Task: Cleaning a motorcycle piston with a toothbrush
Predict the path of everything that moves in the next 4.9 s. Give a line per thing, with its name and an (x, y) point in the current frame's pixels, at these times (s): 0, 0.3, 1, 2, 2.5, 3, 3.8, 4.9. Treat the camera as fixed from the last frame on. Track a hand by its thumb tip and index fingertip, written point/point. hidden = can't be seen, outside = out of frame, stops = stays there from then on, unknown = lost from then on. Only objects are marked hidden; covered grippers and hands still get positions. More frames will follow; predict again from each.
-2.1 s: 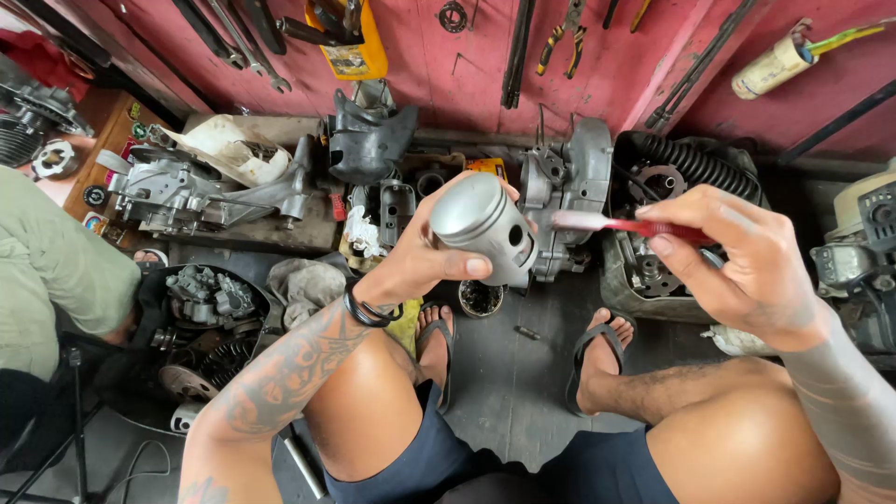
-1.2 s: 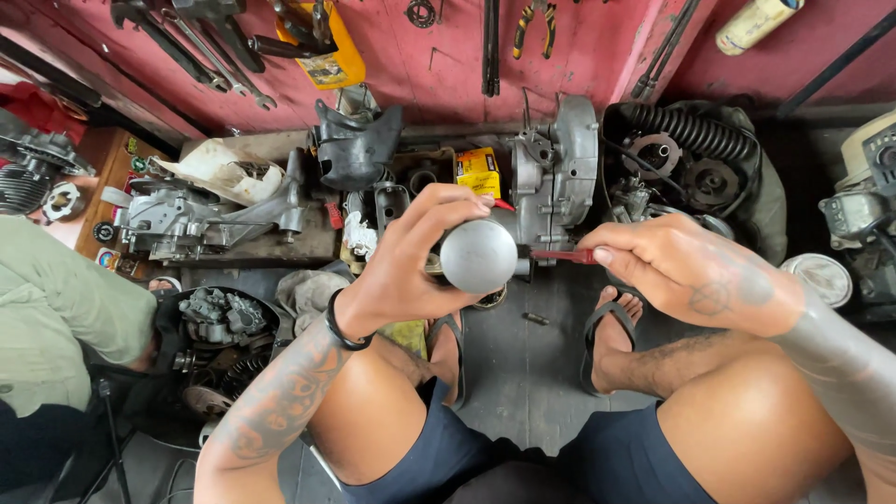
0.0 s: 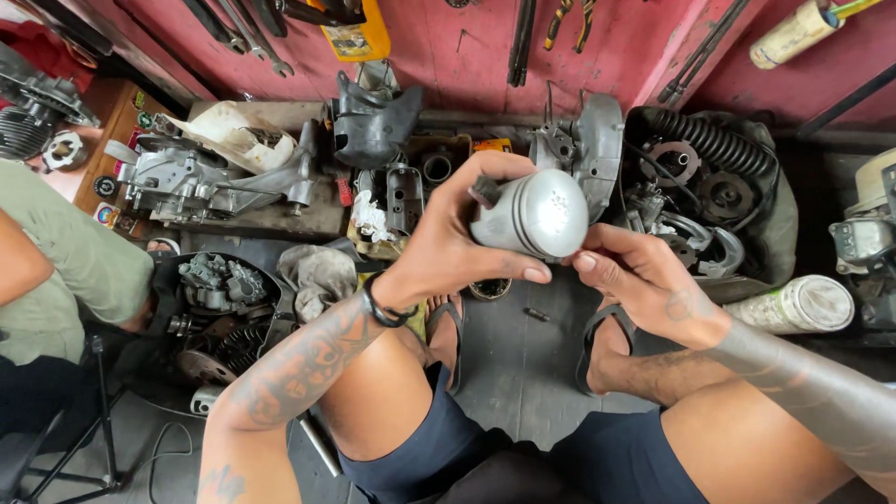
silver metal piston: (532, 216) (549, 221) (465, 158) (473, 177) (482, 173) (493, 175) (508, 186) (511, 171)
red toothbrush: (486, 192) (492, 194) (553, 222) (581, 225) (563, 225) (548, 224) (550, 229) (579, 220)
left hand: (543, 274)/(529, 175) (565, 277)/(556, 181) (478, 196)/(449, 136) (458, 182)/(480, 146) (500, 207)/(485, 150) (512, 219)/(493, 144) (509, 230)/(510, 129) (516, 214)/(500, 132)
right hand: (580, 259)/(566, 268) (581, 263)/(572, 269) (580, 246)/(570, 239) (625, 245)/(630, 266) (596, 243)/(604, 260) (566, 233)/(561, 238) (571, 233)/(563, 240) (607, 243)/(603, 224)

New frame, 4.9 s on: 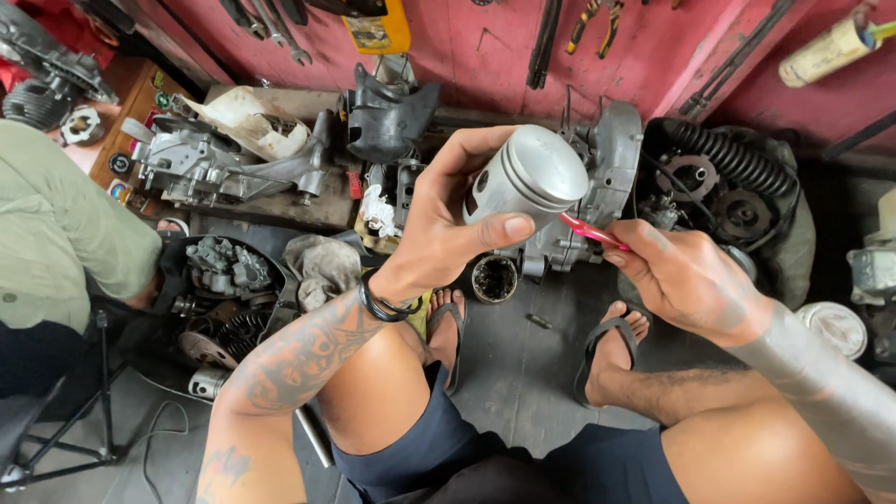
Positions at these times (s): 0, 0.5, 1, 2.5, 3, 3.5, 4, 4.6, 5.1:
silver metal piston: (526, 181) (519, 199) (286, 102) (506, 190) (564, 222) (352, 123) (445, 152) (511, 190) (436, 163)
red toothbrush: (591, 232) (589, 244) (629, 237) (605, 235) (604, 250) (731, 188) (596, 263) (562, 255) (582, 257)
left hand: (528, 225)/(517, 140) (517, 230)/(510, 146) (249, 106)/(274, 57) (503, 195)/(508, 177) (566, 253)/(560, 181) (320, 115)/(376, 99) (413, 137)/(464, 121) (498, 188)/(500, 155) (403, 163)/(450, 127)
right hand: (617, 258)/(615, 238) (621, 267)/(630, 256) (670, 280)/(686, 299) (650, 256)/(646, 233) (609, 264)/(617, 249) (766, 237)/(775, 228) (648, 302)/(643, 294) (580, 289)/(598, 292) (624, 324)/(640, 287)

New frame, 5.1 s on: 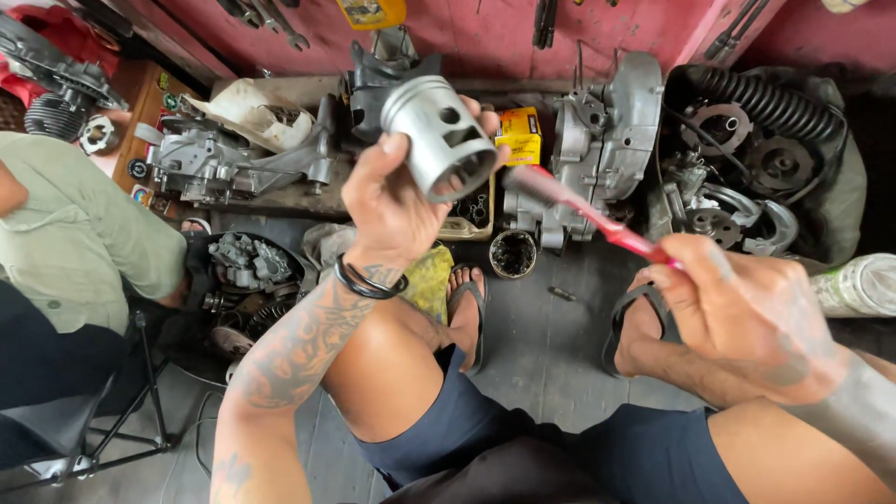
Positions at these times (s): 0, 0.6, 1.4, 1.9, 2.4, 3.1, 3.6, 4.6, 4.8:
silver metal piston: (438, 137) (418, 120) (441, 127) (533, 193) (510, 178) (511, 192) (517, 197) (501, 198) (504, 201)
red toothbrush: (605, 225) (575, 227) (617, 205) (612, 204) (654, 192) (618, 231) (620, 230) (714, 170) (694, 183)
left hand: (402, 141)/(451, 96) (372, 122)/(430, 82) (410, 116)/(432, 91) (536, 165)/(543, 167) (477, 137)/(535, 151) (497, 167)/(529, 167) (494, 164)/(538, 171) (477, 173)/(504, 171) (481, 176)/(508, 172)
right hand: (655, 294)/(671, 253) (630, 271)/(635, 259) (681, 253)/(672, 219) (650, 221)/(636, 191) (735, 222)/(713, 184) (664, 257)/(648, 218) (673, 264)/(663, 220) (773, 205)/(771, 205) (754, 210)/(755, 216)

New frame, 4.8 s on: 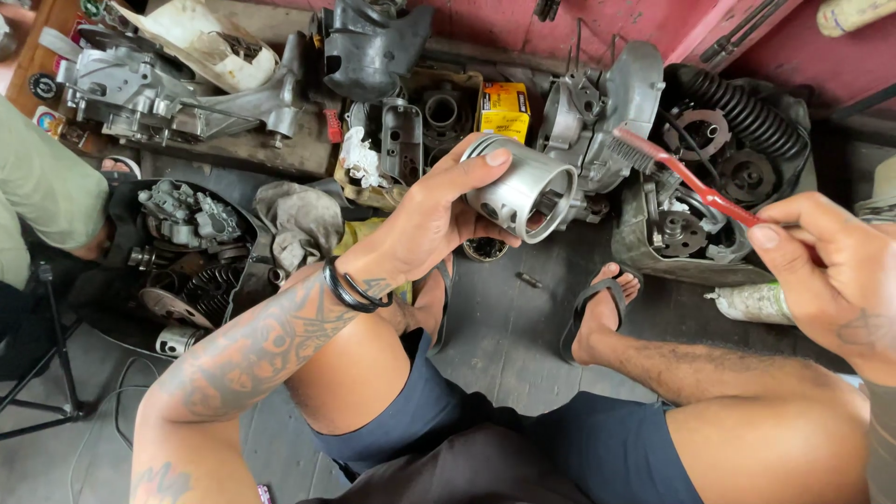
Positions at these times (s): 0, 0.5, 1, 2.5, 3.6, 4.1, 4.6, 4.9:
silver metal piston: (519, 188) (517, 200) (484, 187) (511, 185) (516, 188) (515, 187) (518, 183) (519, 195)
red toothbrush: (703, 190) (661, 223) (637, 246) (639, 251) (645, 244) (644, 247) (639, 240) (637, 252)
left hand: (502, 158)/(523, 155) (493, 137)/(547, 200) (475, 119)/(531, 226) (501, 124)/(550, 189) (506, 125)/(553, 200) (512, 125)/(555, 202) (510, 127)/(543, 217) (519, 136)/(543, 225)
right hand: (760, 226)/(756, 232) (720, 250)/(713, 263) (705, 280)/(691, 242) (660, 287)/(672, 252) (662, 273)/(681, 235) (665, 272)/(701, 255) (672, 264)/(671, 227) (679, 271)/(673, 255)

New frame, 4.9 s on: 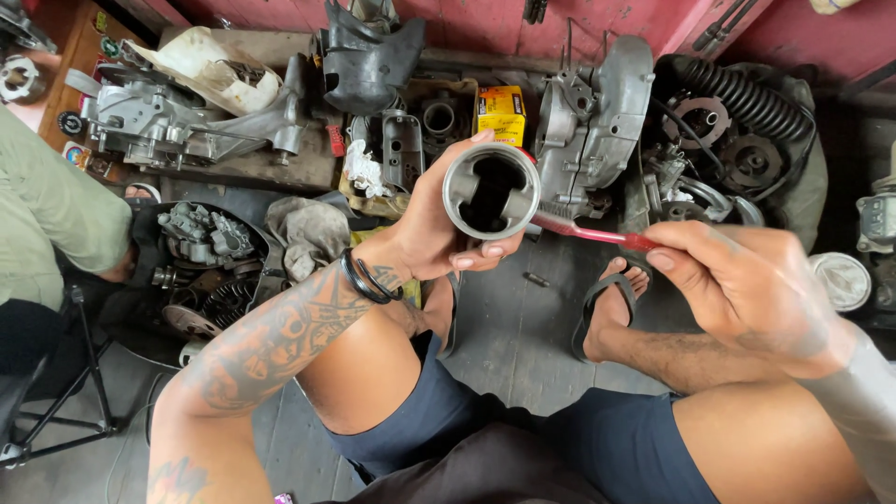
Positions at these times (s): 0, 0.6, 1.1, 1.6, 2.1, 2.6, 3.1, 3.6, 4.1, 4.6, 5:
silver metal piston: (491, 190) (462, 186) (485, 187) (485, 177) (498, 183) (503, 184) (492, 192) (465, 167) (506, 128) (507, 131) (511, 160)
red toothbrush: (619, 239) (681, 213) (597, 234) (597, 225) (593, 232) (607, 236) (570, 208) (615, 233) (654, 220) (644, 206) (630, 210)
left hand: (486, 133)/(516, 218) (466, 126)/(518, 217) (473, 128)/(538, 209) (470, 138)/(524, 229) (480, 131)/(525, 214) (489, 129)/(535, 190) (475, 132)/(516, 172) (441, 135)/(506, 113) (461, 143)/(468, 109) (471, 180)/(501, 105) (476, 213)/(532, 124)
right hand: (661, 255)/(654, 240) (710, 238)/(695, 219) (630, 281)/(620, 225) (615, 288)/(597, 212) (657, 279)/(602, 217) (744, 286)/(599, 223) (645, 244)/(594, 205) (641, 256)/(607, 224) (683, 247)/(657, 206) (688, 236)/(655, 189) (693, 232)/(650, 201)

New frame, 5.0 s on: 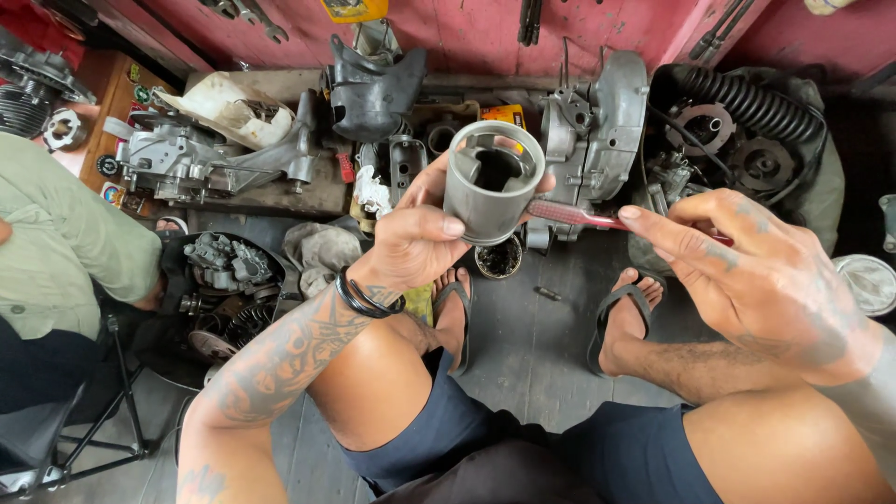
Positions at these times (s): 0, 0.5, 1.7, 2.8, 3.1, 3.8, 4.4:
silver metal piston: (493, 181) (510, 198) (499, 219) (512, 178) (511, 220) (521, 228) (555, 292)
red toothbrush: (616, 223) (612, 256) (594, 232) (587, 204) (577, 219) (602, 216) (620, 277)
left hand: (460, 233)/(513, 146) (482, 247)/(511, 161) (502, 259)/(503, 195) (514, 226)/(495, 106) (519, 266)/(527, 166) (526, 265)/(541, 179) (549, 287)/(586, 262)
right hand: (681, 241)/(633, 213) (653, 271)/(608, 247) (653, 240)/(628, 233) (630, 224)/(607, 205) (629, 239)/(603, 218) (641, 220)/(643, 216) (615, 261)/(669, 290)

